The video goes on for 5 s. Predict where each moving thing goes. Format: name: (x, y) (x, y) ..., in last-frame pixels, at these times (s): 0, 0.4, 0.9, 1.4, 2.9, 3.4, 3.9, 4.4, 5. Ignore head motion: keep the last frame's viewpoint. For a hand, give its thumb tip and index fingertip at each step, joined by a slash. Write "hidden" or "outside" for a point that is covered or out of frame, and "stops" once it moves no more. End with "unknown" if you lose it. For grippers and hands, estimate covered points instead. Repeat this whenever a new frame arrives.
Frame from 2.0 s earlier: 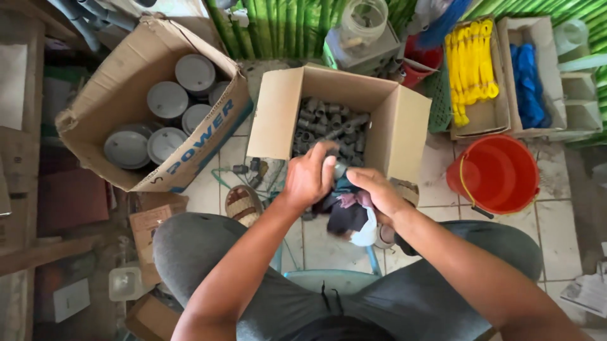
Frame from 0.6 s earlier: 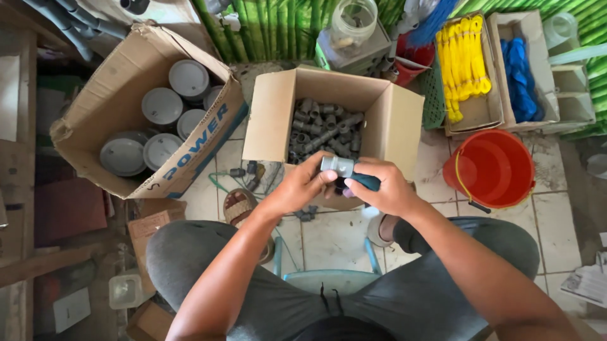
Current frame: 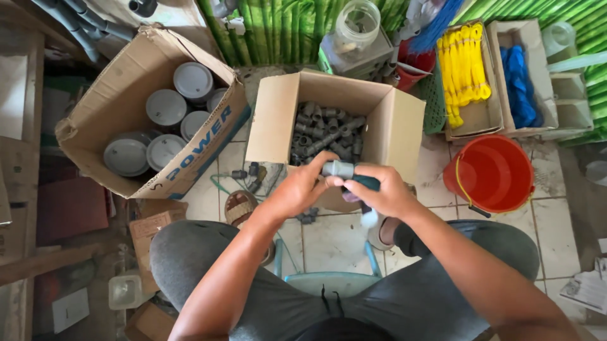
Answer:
multicolored cloth rag: (360, 188) (366, 187) (361, 192) (351, 197) (357, 195) (367, 192) (361, 185) (358, 186) (359, 200)
gray PVC pipe fitting: (338, 170) (330, 156) (315, 169) (333, 177) (315, 180) (365, 157) (361, 152) (348, 162) (340, 170)
left hand: (338, 184)/(338, 162) (332, 171)/(328, 144) (308, 155)/(318, 167) (326, 163)/(330, 165) (318, 159)/(326, 185) (325, 162)/(335, 161) (329, 165)/(333, 168) (330, 165)/(336, 165) (340, 179)/(344, 155)
right hand: (343, 189)/(345, 181) (368, 157)/(359, 162) (366, 180)/(356, 165) (343, 206)/(340, 183) (338, 195)/(338, 171) (366, 164)/(368, 145) (368, 156)/(377, 144) (349, 168)/(353, 165) (351, 174)/(354, 171)

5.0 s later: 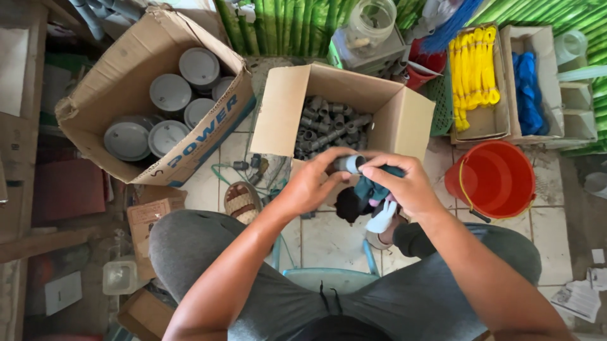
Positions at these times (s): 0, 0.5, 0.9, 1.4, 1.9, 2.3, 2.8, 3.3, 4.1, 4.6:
multicolored cloth rag: (368, 196) (388, 191) (386, 146) (362, 148) (344, 149) (375, 183) (385, 167) (368, 169) (370, 167) (354, 162)
gray PVC pipe fitting: (350, 164) (348, 204) hidden hidden hidden hidden hidden hidden hidden hidden
gray PVC pipe fitting: hidden hidden hidden hidden (335, 123) (362, 153) (326, 136) (343, 152) stops
thin blue wire: hidden (365, 200) (344, 125) (324, 120) (305, 101) (358, 131) (297, 121) (316, 131) (321, 134) (306, 143)
left hand: (349, 173)/(356, 149) (359, 217)/(366, 202) (327, 144)/(341, 147) (313, 139)/(324, 152) (304, 128)/(314, 137) (350, 154)/(350, 152) (310, 124)/(315, 151) (328, 140)/(335, 169) (341, 155)/(337, 158) (334, 153)/(337, 152)
right hand: (362, 169)/(364, 166) (376, 169)/(377, 171) (379, 123)/(377, 107) (353, 134)/(356, 136) (335, 128)/(337, 111) (361, 165)/(371, 141) (371, 151)/(382, 128) (356, 164)/(363, 152) (375, 158)/(357, 138) (347, 165)/(354, 143)

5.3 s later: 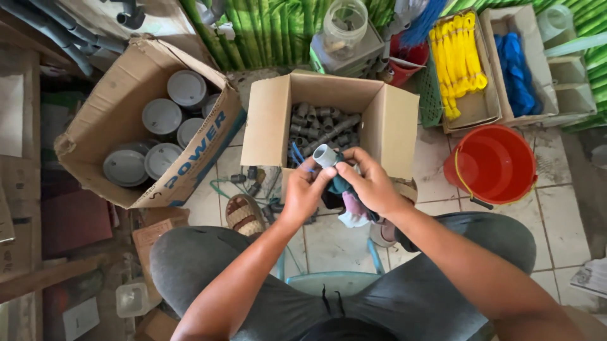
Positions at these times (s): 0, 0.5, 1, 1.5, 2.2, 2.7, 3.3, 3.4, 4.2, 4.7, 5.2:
multicolored cloth rag: (347, 192) (362, 188) (334, 160) (341, 162) (339, 177) (363, 196) (359, 166) (357, 167) (359, 174) (322, 168) (324, 167)
gray PVC pipe fitting: (325, 156) (304, 154) (319, 166) hidden hidden (333, 170) (313, 157) (314, 158) (314, 153) (290, 140) (290, 141)
thin blue wire: (297, 153) (278, 146) (306, 146) (313, 146) (311, 153) (341, 148) (297, 148) (290, 148) (288, 148) hidden hidden
left hand: (336, 168)/(333, 157) (300, 150)/(312, 161) (318, 161)/(329, 156) (324, 161)/(330, 180) (317, 166)/(328, 182) (338, 182)/(326, 176) (301, 151)/(306, 173) (304, 151)/(309, 173) (298, 150)/(309, 165) (277, 144)/(294, 158) (275, 147)/(295, 158)
right hand: (340, 164)/(337, 158) (366, 153)/(355, 142) (336, 182)/(324, 149) (332, 181)/(334, 149) (332, 189)/(327, 154) (342, 152)/(338, 158) (364, 155)/(351, 124) (371, 146)/(349, 125) (376, 136)/(345, 133) (343, 159)/(330, 169) (350, 152)/(351, 147)

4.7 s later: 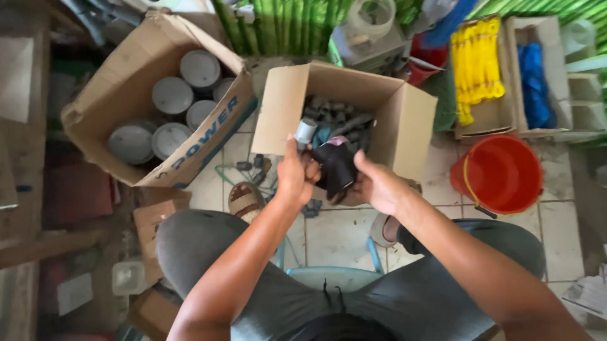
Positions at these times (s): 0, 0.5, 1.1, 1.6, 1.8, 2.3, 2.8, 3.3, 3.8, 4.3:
multicolored cloth rag: (335, 163) (337, 162) (358, 153) (336, 186) (338, 182) (361, 192) (357, 177) (366, 181) (386, 182) (390, 181)
gray PVC pipe fitting: (305, 132) (305, 133) (314, 138) (333, 174) (336, 171) (346, 161) (346, 163) (349, 162) (331, 140) (325, 146)
thin blue wire: hidden hidden hidden hidden (314, 140) (315, 134) (327, 135) (336, 137) (306, 139) (312, 125)
left hand: (292, 135)/(308, 150) (290, 138)/(308, 151) (295, 140)/(310, 157) (321, 154)/(324, 177) (319, 157)/(328, 178) (338, 157)/(330, 165) (337, 157)/(340, 166) (344, 167)/(340, 156) (323, 155)/(318, 135) (312, 143)/(320, 142)
right hand: (358, 155)/(342, 165) (366, 149)/(366, 144) (372, 135)/(375, 134) (339, 204)/(339, 183) (328, 190)/(333, 174) (364, 183)/(346, 163) (363, 190)/(350, 169) (367, 188)/(357, 175) (389, 173)/(359, 149) (376, 159)/(373, 143)

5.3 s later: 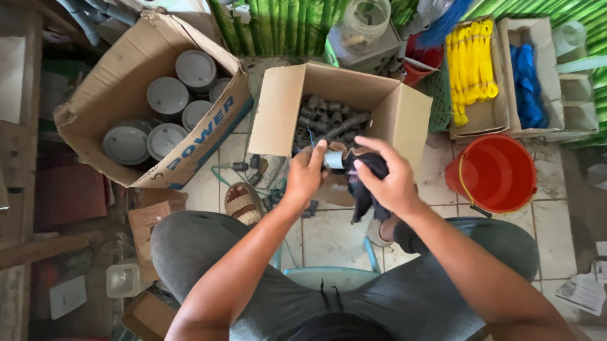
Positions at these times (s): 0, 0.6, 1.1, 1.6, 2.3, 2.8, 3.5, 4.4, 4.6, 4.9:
multicolored cloth rag: (365, 178) (372, 185) (344, 162) (370, 155) (356, 183) (366, 169) (379, 165) (379, 173) (376, 173) (374, 182)
gray PVC pipe fitting: (332, 160) (345, 178) (304, 147) (321, 152) (337, 167) (351, 158) (345, 151) (383, 129) (374, 134) (358, 152)
thin blue wire: (312, 138) (335, 141) hidden hidden (306, 138) (328, 137) (342, 136) (355, 151) (362, 159) (336, 149)
left hand: (323, 146)/(327, 163) (348, 156)/(352, 149) (298, 126)/(301, 144) (310, 135)/(323, 148) (324, 148)/(327, 164) (342, 156)/(338, 171) (344, 165)/(335, 147) (350, 171)/(346, 180) (353, 177)/(348, 185) (348, 171)/(342, 179)
right hand: (358, 162)/(356, 137) (356, 158)/(353, 157) (366, 178)/(372, 164) (384, 135)/(393, 117) (345, 181)/(343, 135) (355, 170)/(382, 112) (372, 141)/(369, 124) (389, 127)/(391, 110) (382, 132)/(384, 120) (364, 155)/(369, 137)

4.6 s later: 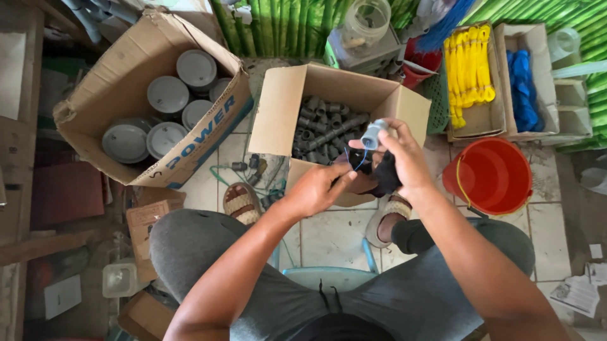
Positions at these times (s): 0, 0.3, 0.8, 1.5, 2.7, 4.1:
multicolored cloth rag: (376, 173) (374, 182) (373, 179) (377, 176) (384, 145) (337, 162)
gray PVC pipe fitting: (375, 134) (359, 152) (357, 157) (353, 156) hidden hidden
thin blue wire: (362, 159) (337, 149) hidden hidden (309, 125) (264, 127)
left hand: (353, 176)/(349, 184) (349, 171)/(342, 179) (343, 169)/(341, 162) (351, 168)/(351, 146) (318, 146)/(333, 154) (285, 130)/(295, 128)
right hand: (382, 132)/(384, 121) (364, 155)/(369, 138) (356, 152)/(355, 159) (374, 149)/(370, 129) (409, 137)/(412, 96) (312, 141)/(322, 135)

